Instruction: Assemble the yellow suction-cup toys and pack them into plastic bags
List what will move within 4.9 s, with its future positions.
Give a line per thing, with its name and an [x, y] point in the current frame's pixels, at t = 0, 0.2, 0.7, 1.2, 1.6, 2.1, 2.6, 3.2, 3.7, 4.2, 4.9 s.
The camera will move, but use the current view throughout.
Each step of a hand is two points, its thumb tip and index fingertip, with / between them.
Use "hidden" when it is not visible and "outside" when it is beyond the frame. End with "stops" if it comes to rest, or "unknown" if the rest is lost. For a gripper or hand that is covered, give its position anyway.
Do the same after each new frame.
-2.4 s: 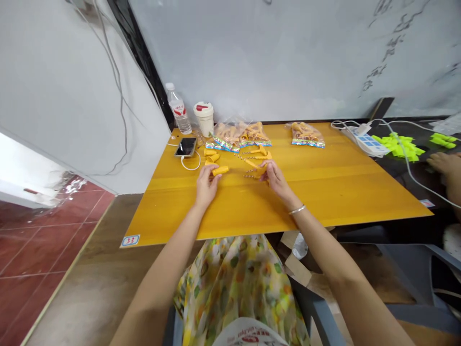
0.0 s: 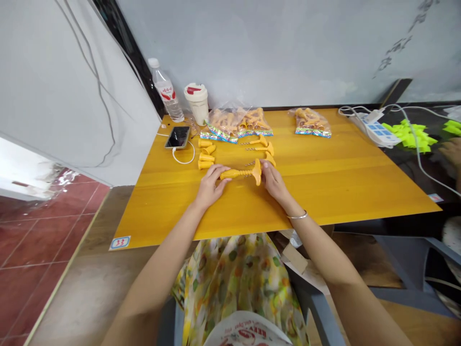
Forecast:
yellow T-handle corkscrew: [251, 173] [251, 172] [251, 174] [248, 183] [244, 200] stops
yellow plastic sleeve: [229, 174] [229, 174] [230, 178] [225, 184] [222, 199] stops
yellow T-handle corkscrew: [263, 173] [263, 173] [263, 173] [263, 173] [263, 173] [257, 172] [246, 159] [245, 157] [244, 157] [243, 158] [241, 162]
yellow plastic sleeve: [205, 165] [205, 165] [205, 165] [205, 165] [205, 165] [206, 165] [214, 167] [218, 162] [221, 164] [221, 163] [225, 166]
left hand: [230, 178]/[230, 170] [231, 178]/[230, 171] [230, 181]/[230, 174] [227, 188]/[227, 182] [224, 203]/[222, 199] [204, 171]/[203, 161] [207, 170]/[213, 163] [220, 166]/[217, 160] [222, 167]/[220, 162] [223, 166]/[220, 161] [227, 169]/[224, 163]

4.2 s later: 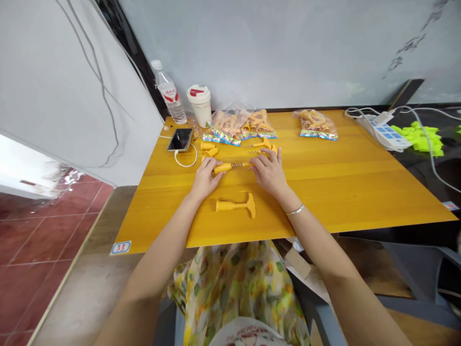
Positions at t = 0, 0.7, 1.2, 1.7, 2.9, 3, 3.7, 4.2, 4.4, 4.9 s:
yellow T-handle corkscrew: [247, 164] [244, 169] [245, 172] [247, 174] [249, 175] [247, 174] [246, 172] [246, 171] [248, 173] [245, 169]
yellow plastic sleeve: [223, 167] [228, 170] [230, 169] [232, 174] [229, 175] [225, 174] stops
left hand: [225, 170]/[222, 165] [229, 173]/[227, 167] [227, 172]/[229, 167] [233, 178]/[236, 169] [235, 178]/[235, 170] [234, 177]/[233, 170] stops
right hand: [253, 166]/[248, 164] [248, 169]/[244, 168] [245, 174]/[244, 172] [253, 165]/[246, 174] [253, 163]/[245, 162] [251, 177]/[243, 164] [252, 160]/[239, 173] [244, 178]/[241, 167] [241, 178]/[245, 173] [253, 162]/[245, 157]

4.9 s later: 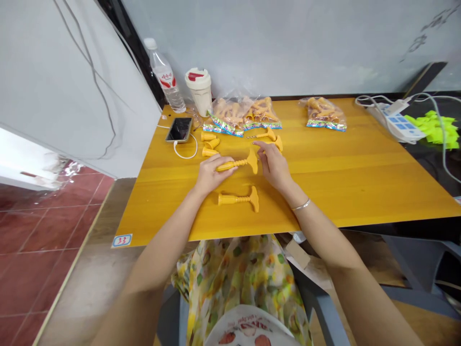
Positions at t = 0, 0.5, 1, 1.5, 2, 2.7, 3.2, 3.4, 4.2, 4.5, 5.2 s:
yellow T-handle corkscrew: [249, 161] [248, 169] [249, 174] [248, 178] stops
yellow plastic sleeve: [226, 166] [228, 171] [230, 174] [228, 178] stops
yellow T-handle corkscrew: [276, 154] [276, 154] [276, 154] [276, 154] [276, 154] [266, 158] [254, 156] [252, 158] [258, 165] [256, 159] [256, 159]
yellow plastic sleeve: [210, 152] [210, 152] [210, 152] [210, 152] [210, 152] [210, 156] [227, 158] [231, 159] [234, 161] [231, 159] [230, 159]
left hand: [236, 167]/[233, 163] [237, 171]/[236, 167] [237, 176]/[233, 174] [238, 179]/[235, 177] [197, 146]/[187, 136] [209, 161]/[209, 153] [226, 162]/[223, 156] [230, 163]/[227, 158] [234, 167]/[229, 161] [232, 165]/[225, 159] [232, 165]/[224, 158]
right hand: [258, 154]/[249, 149] [251, 157]/[255, 177] [282, 136]/[274, 159] [270, 144]/[269, 159] [313, 134]/[334, 108] [271, 157]/[268, 157] [261, 157]/[256, 155] [256, 159]/[251, 157] [274, 145]/[253, 153] [258, 151]/[253, 147] [262, 158]/[251, 158]

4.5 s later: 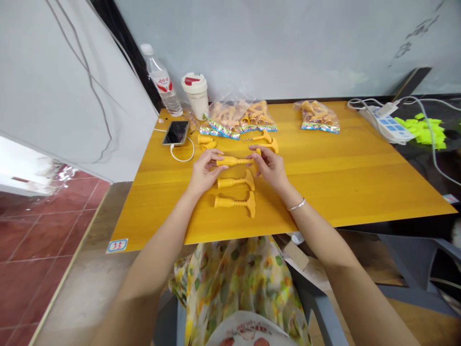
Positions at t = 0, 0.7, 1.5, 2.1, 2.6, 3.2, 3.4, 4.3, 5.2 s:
yellow T-handle corkscrew: [251, 161] [252, 161] [250, 155] [246, 154] [239, 152] [244, 164] stops
yellow T-handle corkscrew: [270, 145] [270, 145] [270, 145] [270, 145] [270, 145] [270, 145] [270, 145] [256, 149] [253, 160]
yellow plastic sleeve: [210, 145] [210, 145] [210, 145] [210, 145] [210, 145] [210, 145] [210, 145] [219, 150] [228, 156]
left hand: [229, 167]/[221, 162] [229, 167]/[220, 161] [228, 165]/[219, 158] [227, 163]/[218, 158] [220, 162]/[213, 157] [223, 170]/[223, 166] [217, 166]/[219, 162] [217, 155]/[213, 150] [228, 161]/[224, 153]
right hand: [253, 154]/[248, 149] [257, 160]/[247, 160] [254, 156]/[253, 149] [253, 158]/[247, 146] [252, 161]/[250, 158] [246, 171]/[251, 176] [263, 152]/[261, 153] [260, 152]/[256, 148] [247, 161]/[246, 151]

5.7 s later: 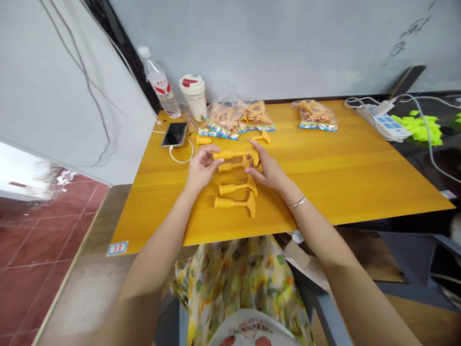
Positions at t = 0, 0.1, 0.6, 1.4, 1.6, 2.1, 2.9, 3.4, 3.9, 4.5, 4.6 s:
yellow T-handle corkscrew: [250, 155] [253, 155] [254, 161] [243, 142] [231, 141] [237, 157] stops
yellow plastic sleeve: [224, 155] [227, 156] [228, 159] [220, 150] [213, 150] [220, 160] stops
yellow T-handle corkscrew: [261, 136] [261, 136] [261, 136] [261, 136] [261, 136] [261, 136] [261, 144] [252, 142] [250, 142] [250, 144] [247, 146]
yellow plastic sleeve: [204, 140] [204, 140] [204, 140] [204, 140] [204, 140] [204, 140] [204, 145] [222, 147] [224, 147] [224, 148] [228, 150]
left hand: [225, 160]/[219, 154] [226, 161]/[219, 155] [228, 164]/[224, 160] [220, 155]/[214, 150] [213, 152]/[206, 150] [220, 160]/[217, 157] [204, 149]/[205, 143] [220, 153]/[224, 144] [220, 152]/[226, 143] [222, 153]/[227, 144] [224, 154]/[229, 145]
right hand: [245, 167]/[248, 142] [248, 160]/[251, 146] [263, 144]/[252, 171] [252, 152]/[246, 166] [243, 170]/[238, 165] [253, 155]/[249, 153] [265, 146]/[264, 143] [255, 146]/[253, 142] [252, 145]/[251, 142] [250, 147]/[249, 143] [248, 149]/[247, 145]

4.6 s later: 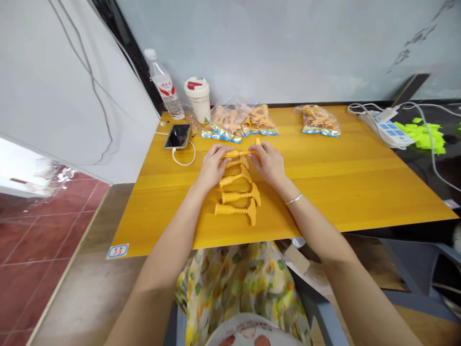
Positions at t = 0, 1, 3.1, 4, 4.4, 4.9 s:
yellow T-handle corkscrew: [251, 151] [253, 154] hidden [242, 151] stops
left hand: [227, 158]/[233, 149] [232, 159]/[233, 151] [222, 153]/[219, 145] [219, 149]/[218, 146] [233, 163]/[230, 148] [232, 165]/[232, 157]
right hand: [251, 154]/[251, 149] [250, 164]/[251, 150] unknown

